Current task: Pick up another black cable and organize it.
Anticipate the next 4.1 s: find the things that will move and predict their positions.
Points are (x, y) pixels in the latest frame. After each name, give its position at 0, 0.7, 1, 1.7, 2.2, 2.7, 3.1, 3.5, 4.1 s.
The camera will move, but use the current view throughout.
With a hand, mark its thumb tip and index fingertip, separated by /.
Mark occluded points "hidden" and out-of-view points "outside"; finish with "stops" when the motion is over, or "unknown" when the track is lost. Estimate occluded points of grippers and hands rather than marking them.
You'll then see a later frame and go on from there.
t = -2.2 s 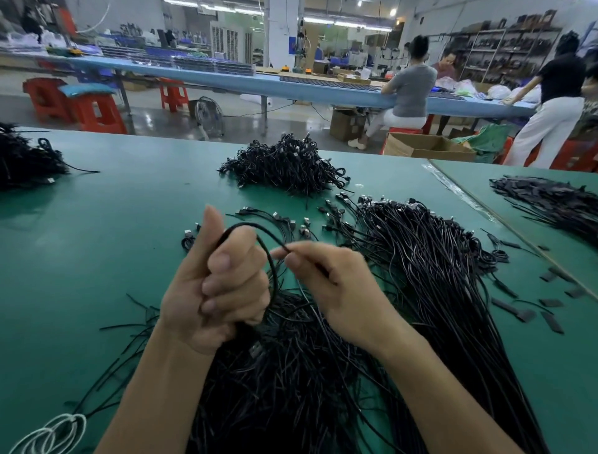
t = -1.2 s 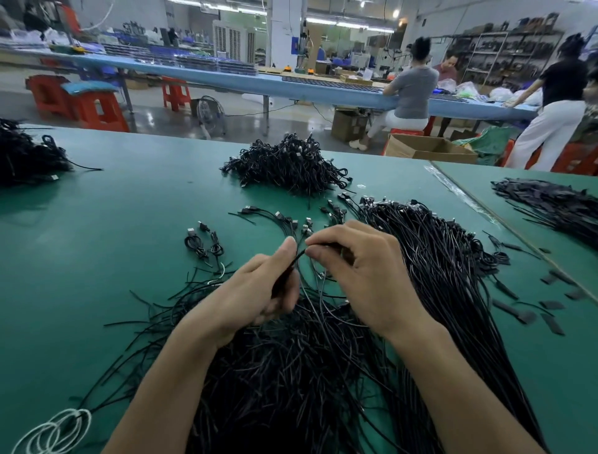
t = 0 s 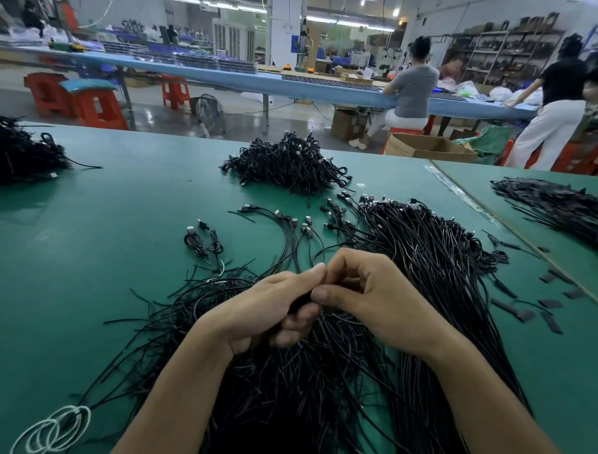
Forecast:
black USB cable: (299, 302) (279, 278) (254, 258) (302, 279) (293, 273) (298, 308) (306, 316) (309, 315) (326, 252)
black twist tie: hidden hidden hidden (286, 256) (276, 259) (297, 279) (313, 295) (321, 281) (333, 260)
left hand: (328, 262)/(308, 312) (285, 233)/(301, 274) (246, 213)/(264, 262) (311, 254)/(328, 250) (287, 228)/(309, 281) (323, 247)/(313, 304) (339, 339)/(331, 332) (334, 332)/(336, 329) (340, 263)/(333, 244)
right hand: (311, 293)/(325, 289) (309, 270)/(320, 260) (285, 344)/(308, 350) (316, 273)/(312, 276) (305, 302)/(304, 305) (315, 289)/(312, 297) (306, 302)/(308, 286) (307, 292)/(308, 290) (336, 251)/(333, 258)

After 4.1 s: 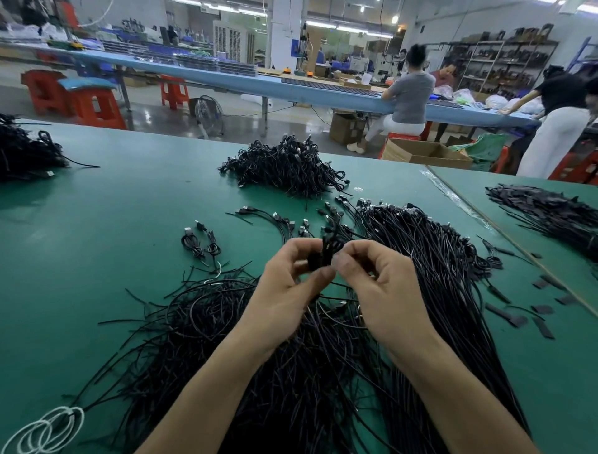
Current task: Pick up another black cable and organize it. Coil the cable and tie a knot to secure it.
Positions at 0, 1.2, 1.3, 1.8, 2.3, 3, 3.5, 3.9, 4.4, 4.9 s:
black USB cable: (324, 256) (318, 269) (315, 271) (331, 286) (327, 281) (216, 226) (212, 241) stops
black USB cable: hidden hidden hidden hidden hidden (293, 250) (293, 250) (286, 247) (318, 262) (319, 250)
black twist tie: (331, 263) (320, 272) (315, 278) hidden hidden hidden hidden hidden hidden hidden
left hand: (337, 267)/(331, 247) (327, 271)/(304, 253) (311, 257)/(300, 242) (348, 288)/(315, 258) (315, 267)/(336, 273) (214, 233)/(215, 220) (275, 258)/(267, 258) (292, 237)/(290, 240) (324, 267)/(316, 247) (319, 251)/(297, 272)
right hand: (334, 254)/(330, 261) (319, 273)/(320, 281) (316, 282)/(317, 291) (339, 271)/(336, 276) (333, 277)/(331, 286) (334, 310)/(328, 318) (324, 314)/(320, 324) (331, 287)/(324, 293) (350, 245)/(331, 270) (372, 238)/(352, 262)

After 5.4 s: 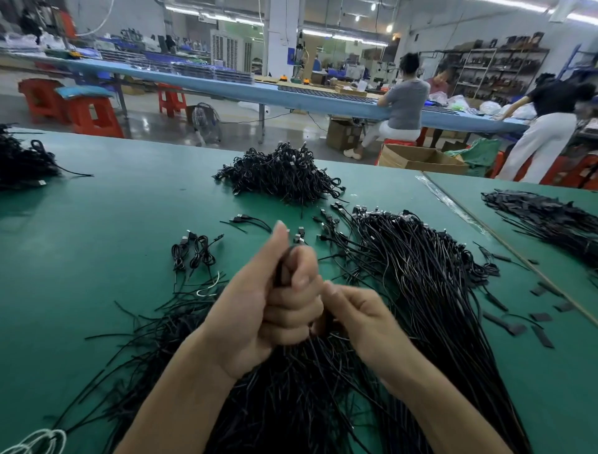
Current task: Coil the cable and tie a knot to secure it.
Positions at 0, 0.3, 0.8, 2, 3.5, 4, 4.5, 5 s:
black USB cable: (285, 286) (269, 303) (277, 322) (278, 282) (303, 308) (313, 318) (263, 273) (253, 267)
left hand: (293, 223)/(297, 284) (259, 233)/(291, 229) (306, 282)/(281, 336) (286, 240)/(311, 248) (325, 264)/(297, 330) (328, 272)/(357, 295) (262, 228)/(269, 278) (238, 227)/(262, 279)
right hand: (325, 281)/(311, 322) (295, 315)/(286, 331) (284, 310)/(296, 310) (302, 293)/(289, 297) (320, 300)/(327, 298) (319, 290)/(325, 290) (292, 375)/(283, 354) (267, 376)/(266, 368)

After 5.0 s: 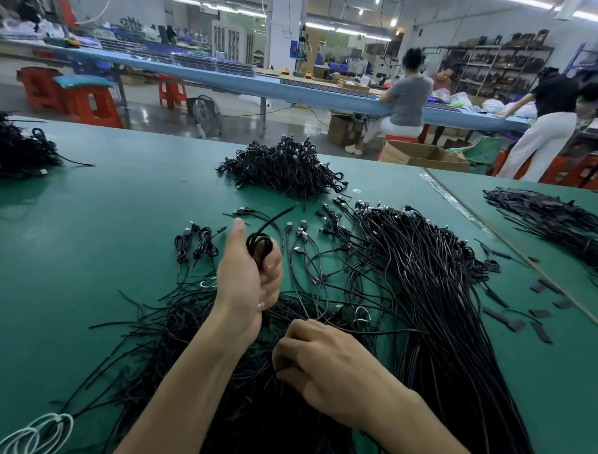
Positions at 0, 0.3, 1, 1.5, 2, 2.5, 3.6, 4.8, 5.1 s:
black USB cable: (259, 257) (266, 258) (312, 272) (308, 269) (311, 286) (306, 309) (322, 317) (316, 300) (342, 275)
left hand: (245, 217)/(269, 269) (261, 213)/(285, 261) (301, 227)/(345, 257) (295, 225)/(346, 251) (317, 242)/(313, 293) (342, 260)/(315, 323) (351, 337)/(360, 331) (340, 253)/(340, 257) (358, 288)/(331, 277)
right hand: (272, 365)/(270, 357) (292, 335)/(289, 331) (315, 273)/(312, 262) (334, 269)/(327, 264) (317, 298)/(318, 306) (319, 301)/(311, 302) (323, 306)/(328, 307) (339, 286)/(359, 280) (347, 264)/(358, 261)

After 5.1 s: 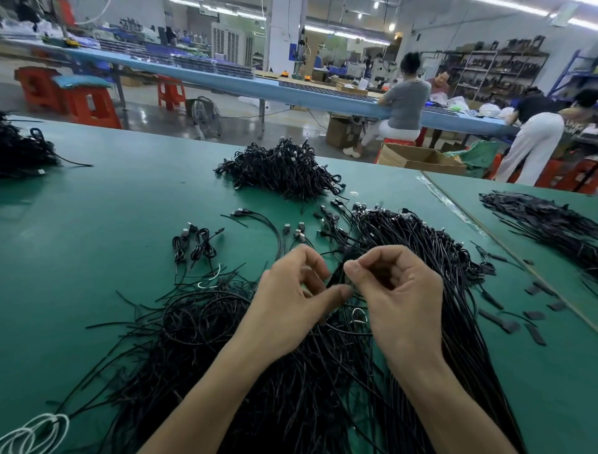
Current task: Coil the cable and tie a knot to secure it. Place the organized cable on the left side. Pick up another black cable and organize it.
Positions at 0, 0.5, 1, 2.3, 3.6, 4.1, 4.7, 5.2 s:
black USB cable: (338, 276) (319, 272) (325, 290) (201, 234) (192, 245) stops
black USB cable: (283, 244) (283, 244) (283, 244) (283, 244) (283, 244) (318, 290) (308, 274) (347, 283)
left hand: (355, 289)/(328, 278) (289, 225)/(318, 244) (356, 288)/(337, 254) (223, 242)/(211, 225) (271, 277)/(270, 275) (316, 294)/(319, 290) (313, 262)/(321, 260) (370, 275)/(369, 334)
right hand: (344, 265)/(354, 263) (317, 285)/(327, 282) (337, 277)/(348, 270) (330, 315)/(320, 302) (335, 310)/(327, 318) (343, 271)/(320, 283) (331, 272)/(318, 306) (356, 267)/(343, 293)

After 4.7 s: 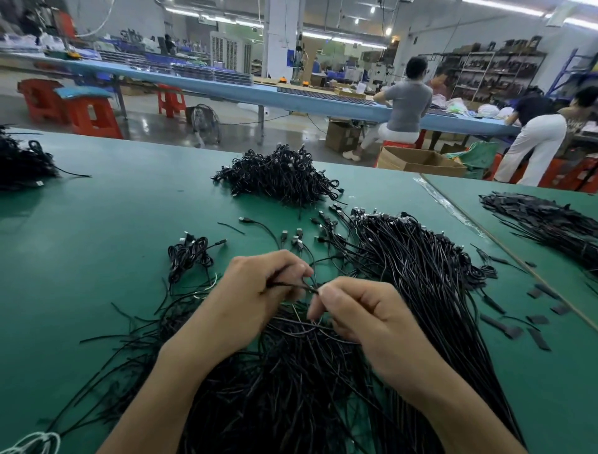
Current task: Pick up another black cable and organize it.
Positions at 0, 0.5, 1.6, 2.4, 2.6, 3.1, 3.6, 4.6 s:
black USB cable: (297, 286) (335, 297) (285, 292) (286, 302) (275, 301) (308, 326) (309, 327) (260, 269)
left hand: (306, 272)/(315, 270) (361, 287)/(361, 348) (305, 255)/(282, 309) (300, 265)/(287, 338) (311, 255)/(287, 310) (326, 277)/(325, 339) (336, 290)/(296, 337) (263, 232)/(271, 278)
right hand: (322, 284)/(310, 319) (349, 278)/(337, 304) (318, 292)/(301, 334) (314, 279)/(316, 276) (312, 288)/(302, 306) (319, 313)/(319, 316) (322, 311)/(327, 311) (275, 364)/(263, 347)

